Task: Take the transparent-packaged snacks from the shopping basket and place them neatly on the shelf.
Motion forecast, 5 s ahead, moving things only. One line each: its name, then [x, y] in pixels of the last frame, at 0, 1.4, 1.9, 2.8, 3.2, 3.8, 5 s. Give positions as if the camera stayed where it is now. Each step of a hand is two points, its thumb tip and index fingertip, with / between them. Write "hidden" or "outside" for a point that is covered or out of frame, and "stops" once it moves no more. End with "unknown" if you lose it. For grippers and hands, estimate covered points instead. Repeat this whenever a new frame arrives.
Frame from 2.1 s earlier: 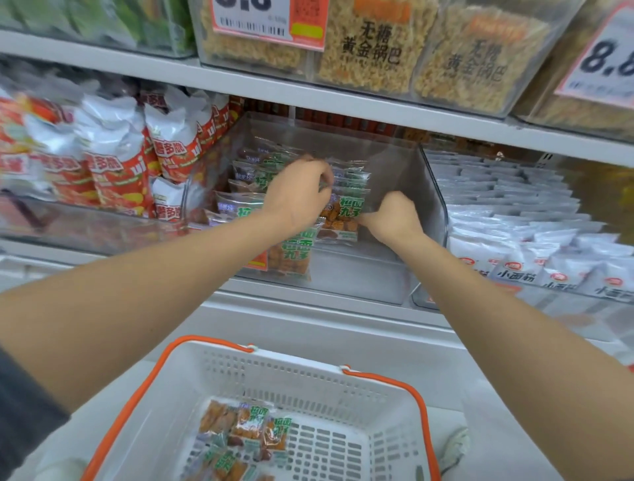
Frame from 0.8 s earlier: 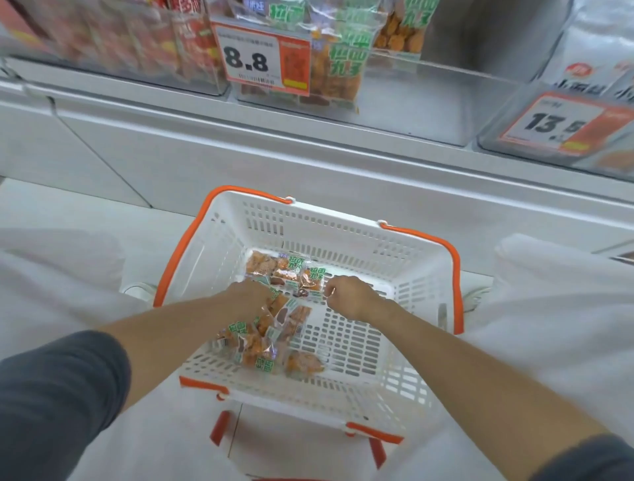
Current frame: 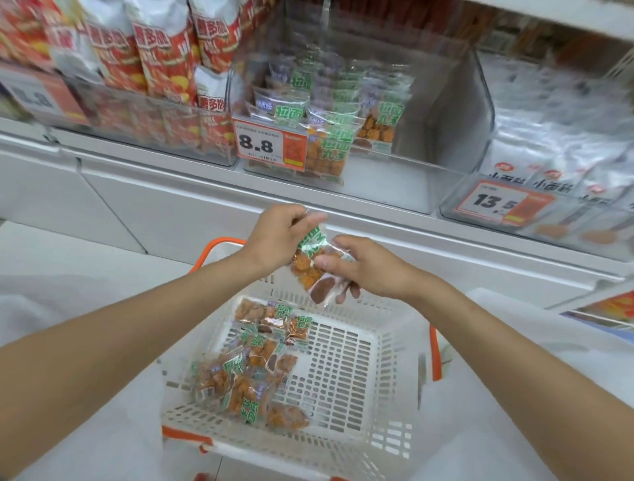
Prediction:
clear snack packet with green lettering: [319, 268] [381, 129] [376, 134] stops
clear snack packet with green lettering: hidden hidden hidden hidden hidden [243, 368] [366, 185]
left hand: [323, 214]/[296, 235] [388, 104]/[367, 94] [369, 96]/[368, 93] [291, 240]/[285, 240] unknown
right hand: [314, 263]/[324, 265] [378, 147]/[388, 143] [379, 157]/[388, 152] [336, 262]/[327, 257] [318, 349]/[314, 348] [319, 353]/[314, 346] [363, 193]/[363, 181]

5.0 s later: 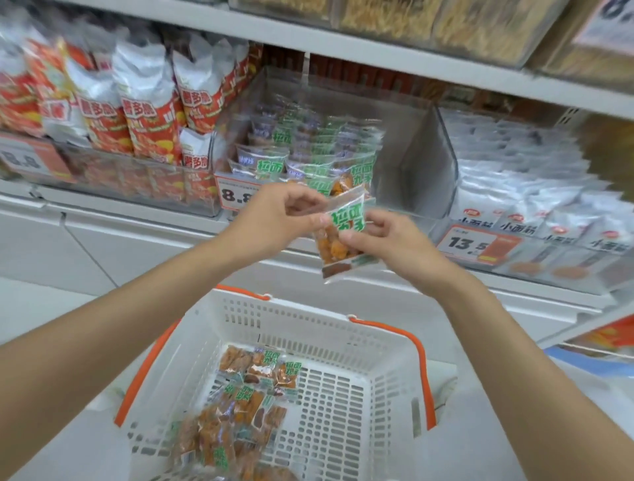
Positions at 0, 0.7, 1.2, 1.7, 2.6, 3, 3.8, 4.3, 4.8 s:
clear snack packet with green lettering: [343, 235] [358, 184] [366, 183] [356, 186] stops
clear snack packet with green lettering: hidden hidden hidden hidden hidden hidden [225, 424] [231, 415] [304, 301]
left hand: [329, 220]/[332, 208] [360, 173]/[356, 164] [365, 171]/[366, 162] [353, 174]/[353, 164] [331, 161]/[337, 160] [265, 311]/[267, 309] [237, 407]/[244, 408] [241, 403]/[240, 399] [304, 282]/[304, 256]
right hand: [341, 242]/[341, 230] [353, 207]/[366, 199] [348, 206]/[370, 191] [347, 204]/[374, 192] [388, 177]/[388, 150] [311, 312]/[305, 303] [299, 402]/[299, 395] [304, 387]/[304, 380] [326, 257]/[336, 293]

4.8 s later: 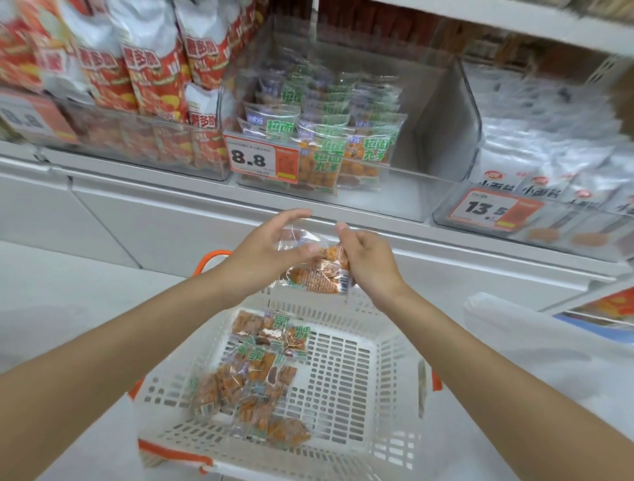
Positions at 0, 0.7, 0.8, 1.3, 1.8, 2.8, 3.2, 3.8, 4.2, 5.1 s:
clear snack packet with green lettering: [317, 266] [317, 240] [325, 240] [311, 214] [361, 188] [375, 161] [371, 164] stops
left hand: [317, 246]/[317, 220] [292, 205]/[330, 248] [317, 217]/[337, 242] [300, 197]/[300, 196] [347, 189]/[342, 175] [365, 144]/[369, 139] [367, 142]/[366, 136] [353, 133]/[350, 129] [262, 285]/[264, 286] [251, 384]/[248, 348]
right hand: [339, 222]/[349, 258] [343, 210]/[340, 221] [347, 202]/[344, 219] [335, 244]/[335, 224] [359, 210]/[359, 203] [369, 179]/[381, 163] [361, 181]/[383, 166] [391, 148]/[387, 130] [325, 308]/[320, 306] [334, 373]/[327, 372]

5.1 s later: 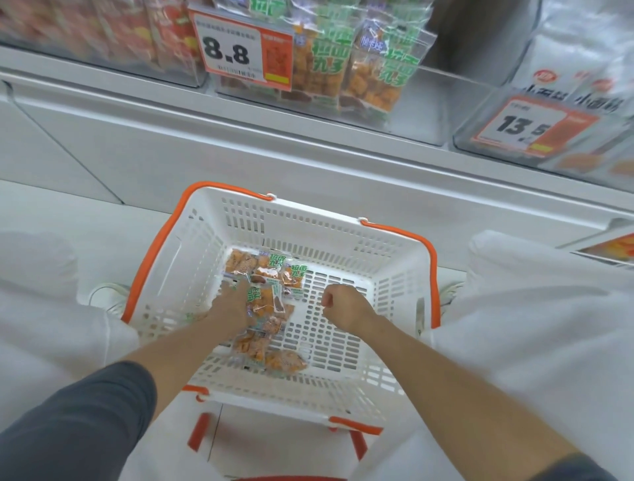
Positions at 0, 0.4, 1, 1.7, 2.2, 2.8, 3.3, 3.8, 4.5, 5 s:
clear snack packet with green lettering: [235, 322] [239, 322] [302, 229] [414, 35] [389, 70] [376, 80] stops
clear snack packet with green lettering: hidden hidden [307, 307] [307, 307] [307, 307] [307, 307] [307, 307] [307, 307] [303, 307] [286, 264]
left hand: [248, 320]/[244, 285] [237, 313]/[246, 311] [282, 219]/[280, 198] [415, 1]/outside [410, 40]/[401, 41] [393, 40]/[388, 36] [395, 25]/[381, 14] [288, 207]/[287, 203] [250, 278]/[245, 288] [293, 282]/[271, 268]
right hand: [331, 310]/[324, 309] [327, 311]/[321, 311] [303, 202]/[302, 215] [407, 61]/[438, 22] [411, 47]/[413, 75] [417, 1]/[421, 49] outside/[419, 46] [329, 206]/[322, 205] [291, 321]/[311, 285] [289, 262]/[293, 259]

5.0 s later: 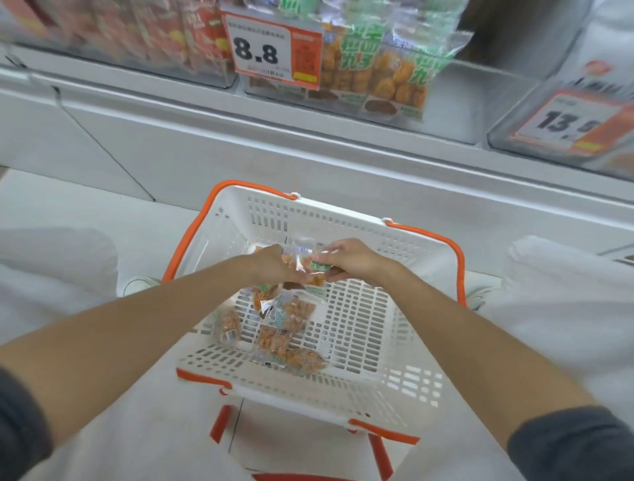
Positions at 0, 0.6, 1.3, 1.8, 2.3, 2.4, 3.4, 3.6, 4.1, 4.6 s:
clear snack packet with green lettering: [309, 263] [388, 167] outside outside outside outside outside stops
left hand: [316, 281]/[293, 266] [391, 212]/[393, 178] outside outside outside outside outside outside outside [378, 52]/[367, 48]
right hand: [312, 261]/[316, 258] [395, 182]/[396, 161] outside outside outside outside outside outside outside [419, 66]/[412, 64]

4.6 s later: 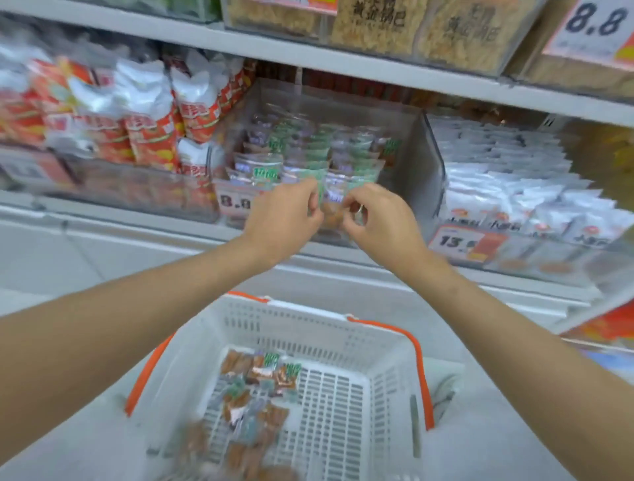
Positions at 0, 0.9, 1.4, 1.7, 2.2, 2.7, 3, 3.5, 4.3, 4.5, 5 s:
clear snack packet with green lettering: [275, 474] outside [278, 437] [309, 351] [306, 285] [372, 214] [416, 144] [395, 131] [382, 150] [382, 149] [387, 154]
left hand: [320, 206]/[311, 206] [255, 397]/[254, 398] [266, 373]/[274, 376] [304, 333]/[302, 344] [301, 278]/[298, 276] [364, 196]/[368, 195] [394, 141]/[399, 127] [381, 127]/[383, 122] [374, 134]/[376, 135] [373, 139]/[375, 136] [357, 138]/[357, 134]
right hand: [348, 214]/[343, 212] outside [274, 419]/[281, 435] [317, 315]/[307, 348] [316, 286]/[315, 291] [380, 220]/[381, 178] [419, 157]/[419, 123] [401, 131]/[405, 110] [390, 158]/[402, 143] [391, 159]/[400, 144] [389, 123]/[389, 130]

